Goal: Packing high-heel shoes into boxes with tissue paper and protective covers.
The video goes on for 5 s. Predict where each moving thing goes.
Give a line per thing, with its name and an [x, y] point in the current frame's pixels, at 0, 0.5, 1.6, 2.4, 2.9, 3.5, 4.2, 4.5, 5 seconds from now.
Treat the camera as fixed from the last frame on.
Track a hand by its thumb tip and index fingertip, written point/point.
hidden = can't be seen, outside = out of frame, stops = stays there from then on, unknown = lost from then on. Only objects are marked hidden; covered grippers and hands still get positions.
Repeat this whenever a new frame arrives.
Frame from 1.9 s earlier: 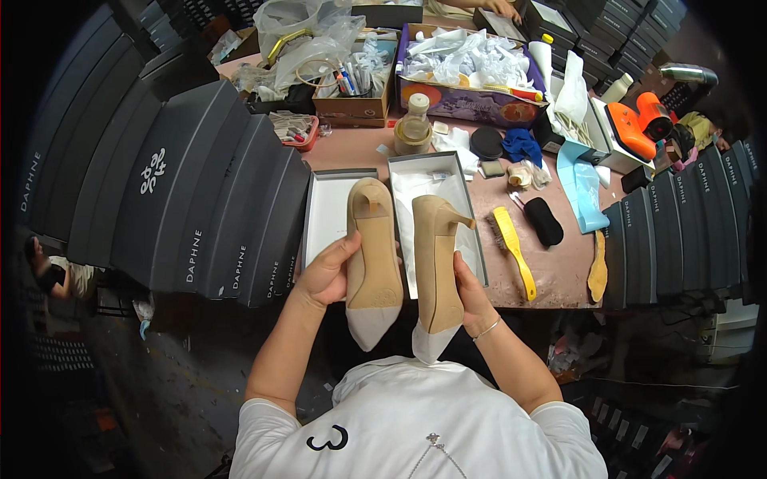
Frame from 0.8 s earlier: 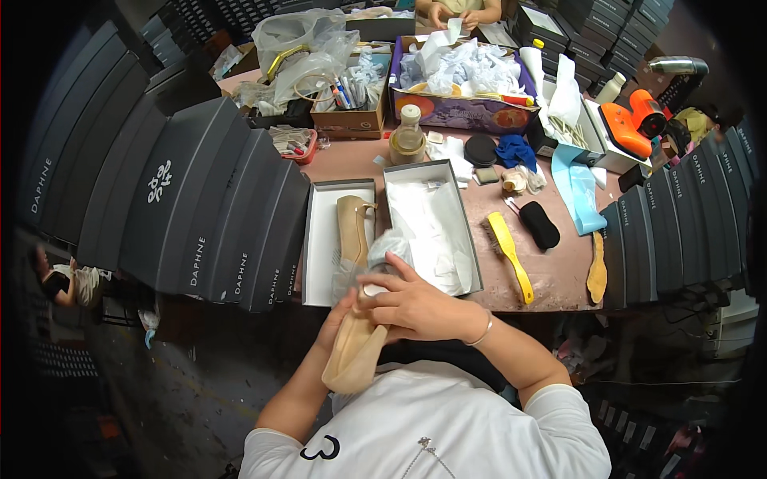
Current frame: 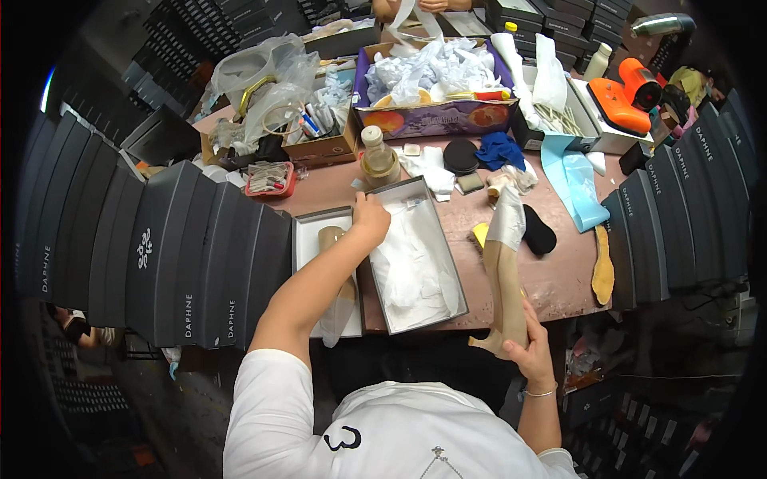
beige high-heel shoe: [505, 273] [517, 275] [474, 298] [428, 317] [404, 274] [398, 322] hidden hidden hidden
white fabric shoe bag: [405, 249] [391, 190] [205, 267] [367, 293] [380, 283] [388, 309] [361, 307] [357, 304] [391, 280]
left hand: [380, 221]/[376, 217] [346, 196]/[356, 189] [245, 246]/[234, 218] [344, 323]/[356, 301] [402, 370]/[418, 350] [322, 286]/[348, 267] [343, 270]/[376, 258] [341, 267]/[374, 255] [386, 323]/[371, 271]
right hand: [503, 346]/[506, 305] [545, 362]/[514, 319] [535, 324]/[491, 317] [432, 322]/[416, 301] [427, 304]/[411, 277] [418, 365]/[412, 318] [396, 410]/[361, 371] [403, 403]/[367, 370] [413, 348]/[428, 294]

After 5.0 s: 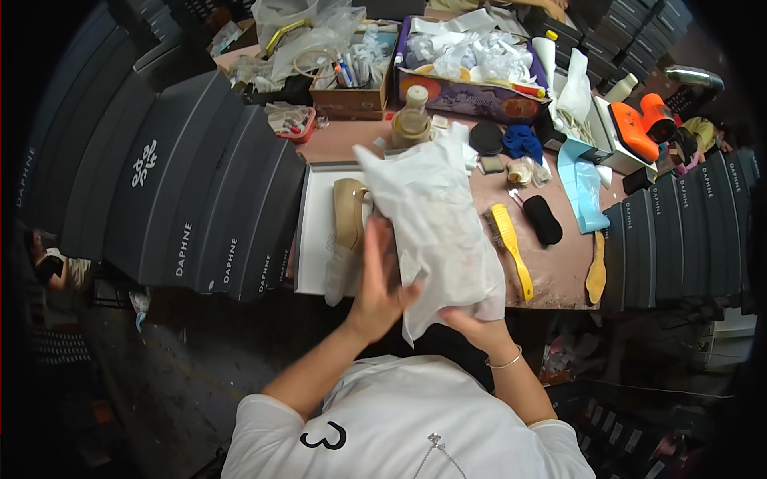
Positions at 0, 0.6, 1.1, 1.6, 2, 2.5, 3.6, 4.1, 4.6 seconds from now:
beige high-heel shoe: [346, 237] [346, 237] [346, 237] [346, 237] [346, 237] [346, 237] [511, 272] [424, 310] [390, 245]
white fabric shoe bag: [437, 234] [473, 246] [372, 214] [534, 234] [490, 221] stops
white fabric shoe bag: [457, 229] [457, 229] [457, 229] [429, 227] [433, 231] [382, 256] [322, 219] [372, 229] [337, 195]
left hand: [423, 280]/[403, 226] [445, 339]/[454, 327] [349, 266]/[353, 244] [435, 273]/[433, 251] [432, 236]/[434, 225] [333, 289]/[334, 252] [296, 205]/[294, 187] [347, 200]/[346, 189] [321, 224]/[319, 212]
right hand: [436, 312]/[458, 258] [458, 287]/[464, 252] [374, 301]/[384, 252] [525, 262]/[529, 238] [478, 257]/[500, 211] [385, 288]/[371, 263] [512, 308]/[509, 285] [469, 375]/[441, 322] [423, 274]/[398, 259]

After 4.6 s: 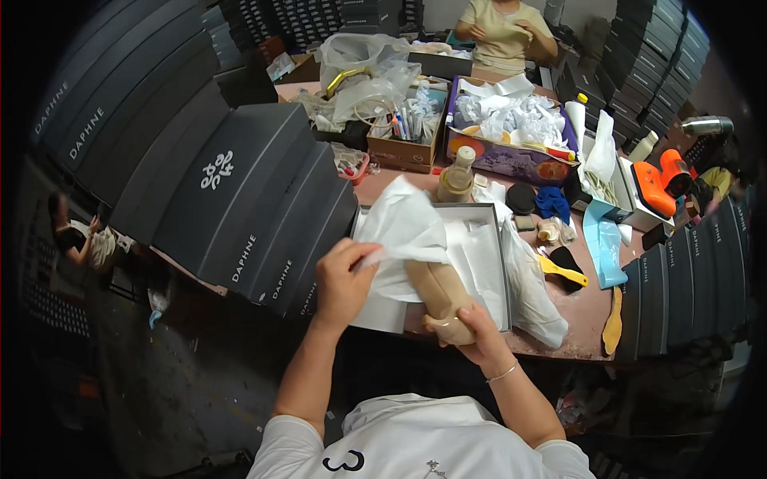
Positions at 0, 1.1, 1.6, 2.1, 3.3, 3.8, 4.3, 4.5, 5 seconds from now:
white fabric shoe bag: [530, 285] [530, 285] [530, 285] [530, 285] [530, 285] [530, 294] [625, 250] [449, 269] [455, 267]
white fabric shoe bag: [399, 234] [542, 288] [536, 298] [599, 303] [587, 311] stops
white foam wrapping sheet: [473, 261] [473, 261] [473, 261] [473, 261] [470, 268] [473, 259] [459, 272] [459, 272] [473, 271]
left hand: [378, 258]/[378, 247] [499, 391]/[516, 351] [483, 315]/[480, 295] [501, 336]/[502, 314] [457, 310]/[465, 273] [488, 302]/[485, 269] [523, 353]/[529, 326] [458, 378]/[457, 371] [384, 304]/[377, 288]
right hand: [461, 312]/[438, 299] [502, 351]/[514, 327] [516, 362]/[523, 336] [568, 345]/[576, 334] [537, 251]/[535, 247] [508, 310]/[524, 290] [614, 305]/[606, 277] [472, 304]/[480, 281] [469, 295]/[468, 287]

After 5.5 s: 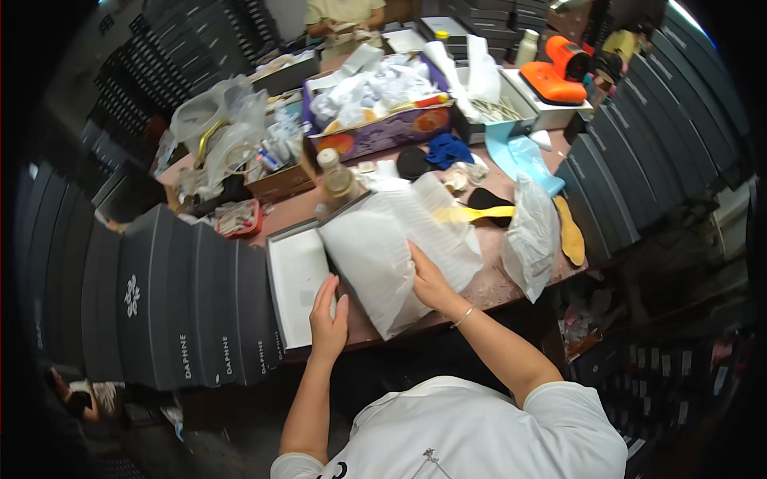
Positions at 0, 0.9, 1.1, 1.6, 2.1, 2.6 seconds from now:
white fabric shoe bag: [531, 236] [544, 208] [443, 217] [364, 269] [372, 278] hidden
white foam wrapping sheet: [393, 249] [408, 244] [361, 244] [410, 224] [410, 224] [356, 275]
open grey shoe box: [378, 263] [378, 263] [378, 263] [378, 263] [367, 290] [367, 284]
left hand: [343, 298]/[335, 277] [407, 237]/[414, 231] [402, 265]/[432, 259] [315, 269]/[295, 242] [393, 288]/[377, 272] [333, 310]/[327, 307]
right hand: [395, 273]/[394, 248] [557, 167]/[546, 158] [412, 354]/[387, 358] [414, 314]/[415, 272] [458, 323]/[460, 322] [368, 322]/[363, 295]

